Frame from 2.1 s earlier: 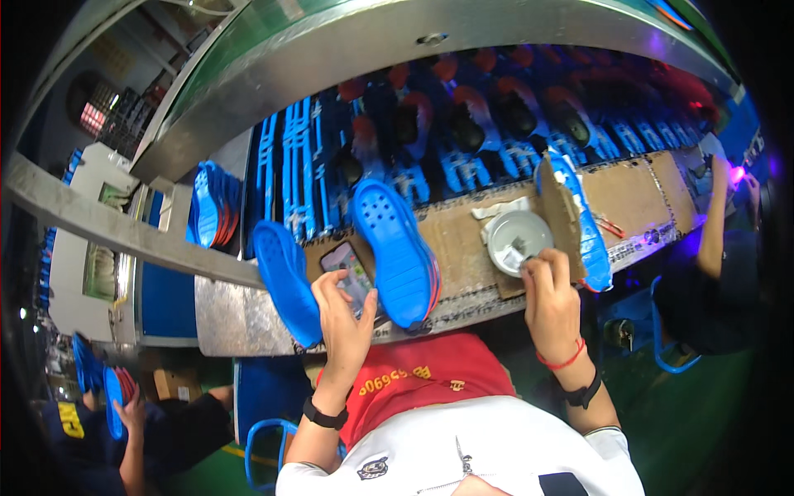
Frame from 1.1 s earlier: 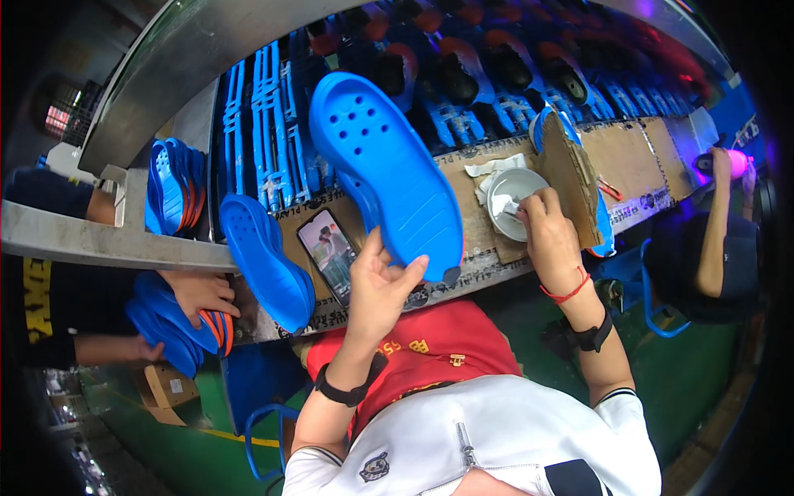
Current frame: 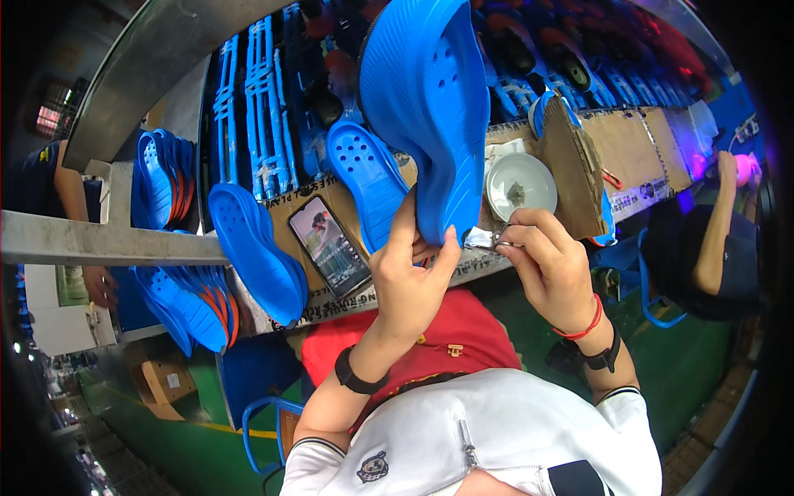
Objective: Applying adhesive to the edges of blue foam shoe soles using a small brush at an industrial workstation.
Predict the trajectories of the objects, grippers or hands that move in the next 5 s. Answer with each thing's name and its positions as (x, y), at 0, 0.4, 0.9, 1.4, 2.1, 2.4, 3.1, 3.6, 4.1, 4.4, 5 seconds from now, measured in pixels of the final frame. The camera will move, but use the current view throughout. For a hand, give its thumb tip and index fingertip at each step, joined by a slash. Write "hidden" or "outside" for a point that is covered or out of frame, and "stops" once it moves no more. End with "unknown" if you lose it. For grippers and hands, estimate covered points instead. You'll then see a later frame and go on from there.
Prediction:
small adhesive brush with white tip: (485, 239) (485, 236) (497, 229) (504, 229) (665, 264) (557, 241) (520, 198) (515, 199) (523, 200) (496, 230) (484, 236)
blue foam shoe sole: (434, 118) (441, 116) (459, 120) (458, 96) hidden hidden hidden hidden hidden hidden hidden
blue foam shoe sole: (257, 252) (257, 252) (257, 252) (257, 252) (257, 252) (257, 252) (261, 251) (325, 201) (405, 128) (423, 119) (445, 117)
left hand: (452, 233)/(414, 183) (452, 230)/(418, 183) (458, 235)/(423, 185) (467, 222)/(423, 167) unknown
right hand: (507, 247)/(511, 236) (509, 243)/(510, 233) (522, 236)/(524, 228) (531, 237)/(537, 230) (677, 281)/(679, 279) (576, 260)/(582, 254) (531, 207)/(536, 202) (527, 206)/(533, 202) (543, 213)/(546, 207) (517, 242)/(521, 231) (510, 242)/(511, 232)

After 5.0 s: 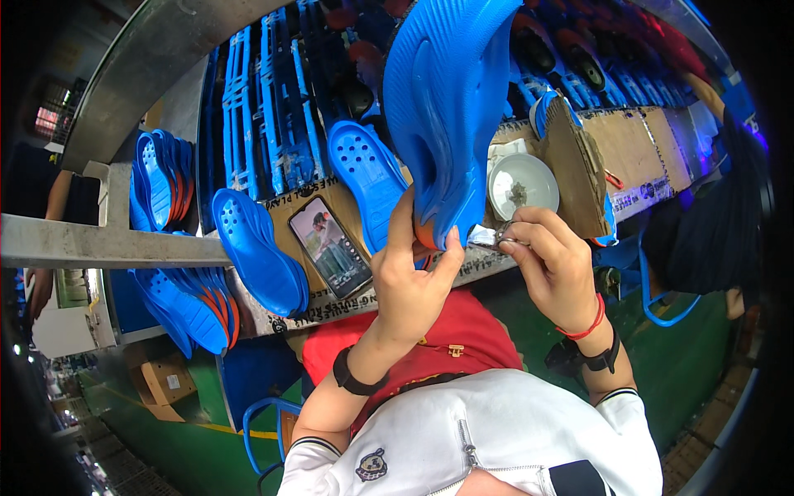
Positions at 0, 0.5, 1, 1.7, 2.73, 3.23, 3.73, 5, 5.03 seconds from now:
small adhesive brush with white tip: (488, 237) (496, 229) (504, 227) (643, 219) (534, 225) (522, 233) (512, 230) (508, 228) (505, 226)
blue foam shoe sole: (449, 118) (454, 119) (465, 114) (530, 66) hidden hidden hidden hidden hidden
left hand: (454, 234)/(413, 183) (456, 235)/(417, 183) (456, 240)/(419, 186) (547, 196)/(492, 128) (352, 278)/(332, 260) (300, 259)/(272, 239) (191, 210)/(140, 187) (134, 17)/(125, 23) (136, 10)/(126, 19)
right hand: (514, 243)/(515, 233) (520, 237)/(522, 227) (528, 234)/(530, 227) (659, 235)/(662, 235) (549, 236)/(553, 231) (538, 237)/(542, 232) (529, 234)/(533, 232) stops

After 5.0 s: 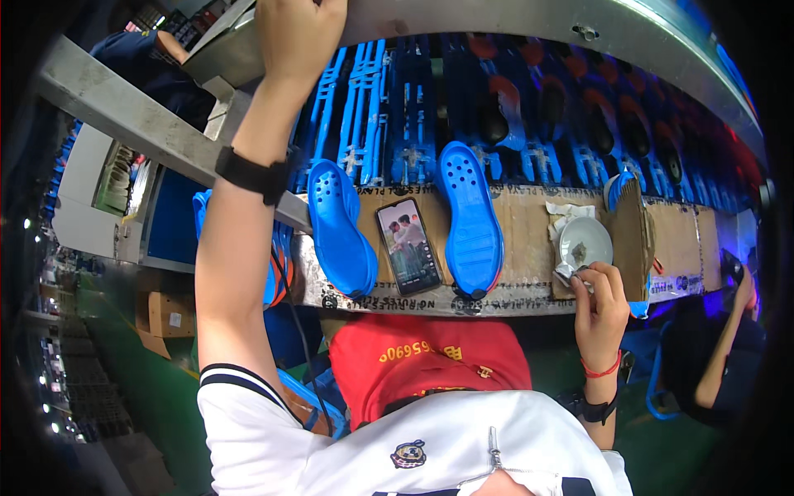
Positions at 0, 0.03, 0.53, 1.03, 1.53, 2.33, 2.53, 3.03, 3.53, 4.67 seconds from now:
small adhesive brush with white tip: (568, 273) (566, 271) (567, 272) (582, 267) (586, 258) (582, 252) (584, 258) (555, 276) (552, 275) (569, 282)
blue foam shoe sole: (471, 218) (471, 218) (471, 218) (471, 218) (471, 218) (492, 196) (511, 182) (527, 164) (528, 164) (544, 156)
left hand: outside outside outside (456, 224)/(447, 205) (451, 261)/(434, 228) (495, 278)/(487, 230) (513, 266)/(504, 222) (525, 268)/(506, 217) (523, 268)/(505, 219) (538, 265)/(515, 209)
right hand: (583, 283)/(587, 279) (582, 282)/(586, 278) (579, 280)/(583, 277) (590, 277)/(594, 273) (594, 266)/(598, 263) (591, 260)/(593, 257) (593, 266)/(596, 262) (568, 290)/(576, 280) (566, 289)/(573, 280) (593, 292)/(597, 286)

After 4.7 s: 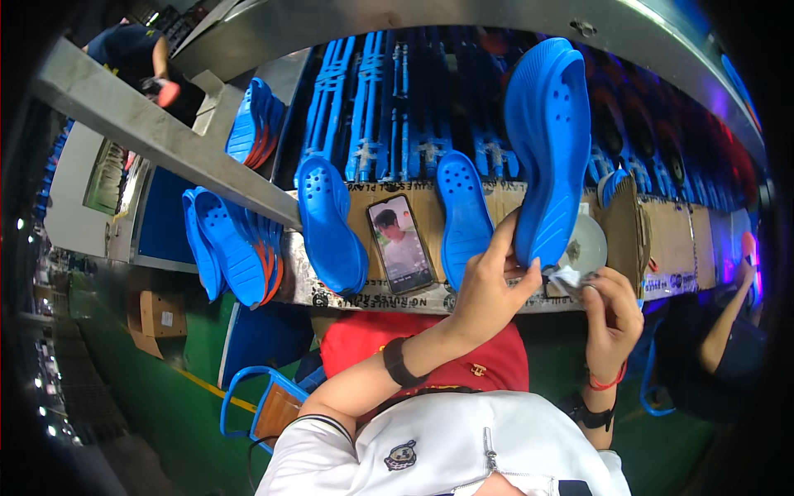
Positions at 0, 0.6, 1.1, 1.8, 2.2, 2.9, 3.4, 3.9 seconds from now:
small adhesive brush with white tip: (569, 280) (682, 304) (669, 317) (572, 278) (567, 266) (594, 246) (593, 246) (575, 250)
blue foam shoe sole: (548, 151) (715, 177) hidden hidden hidden hidden hidden hidden
blue foam shoe sole: (331, 226) (331, 226) (331, 226) (334, 224) (327, 210) (490, 189) (491, 176) (509, 171)
left hand: (539, 263)/(516, 205) (670, 284)/(663, 208) (746, 218)/(749, 193) (327, 271)/(310, 258) (328, 270)/(316, 247) (499, 283)/(491, 245) (503, 271)/(495, 232) (516, 262)/(507, 224)
right hand: (594, 292)/(598, 285) (687, 321)/(690, 319) (675, 328)/(680, 324) (593, 288)/(590, 279) (586, 276)/(584, 269) (611, 257)/(616, 254) (606, 257)/(611, 254) (584, 258)/(588, 255)

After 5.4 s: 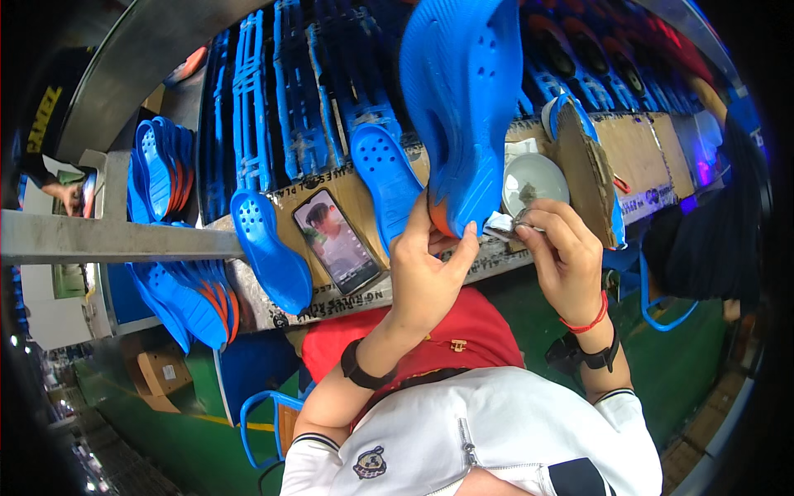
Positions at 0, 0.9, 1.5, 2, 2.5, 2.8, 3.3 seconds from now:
small adhesive brush with white tip: (504, 226) (700, 241) (614, 265) (525, 203) (524, 199) (530, 201) (497, 240)
blue foam shoe sole: (464, 114) (630, 91) hidden hidden hidden hidden hidden
blue foam shoe sole: (388, 186) (388, 186) (388, 186) (388, 186) (403, 194) (399, 165) (421, 111)
left hand: (472, 226)/(451, 198) (632, 227)/(602, 133) (566, 162)/(556, 126) (400, 257)/(371, 231) (397, 247)/(383, 222) (411, 238)/(400, 205) (451, 236)/(410, 179)
right hand: (527, 231)/(529, 223) (708, 261)/(707, 260) (626, 277)/(635, 273) (534, 214)/(539, 210) (530, 206)/(539, 203) (539, 208)/(545, 206) (517, 252)/(524, 241)

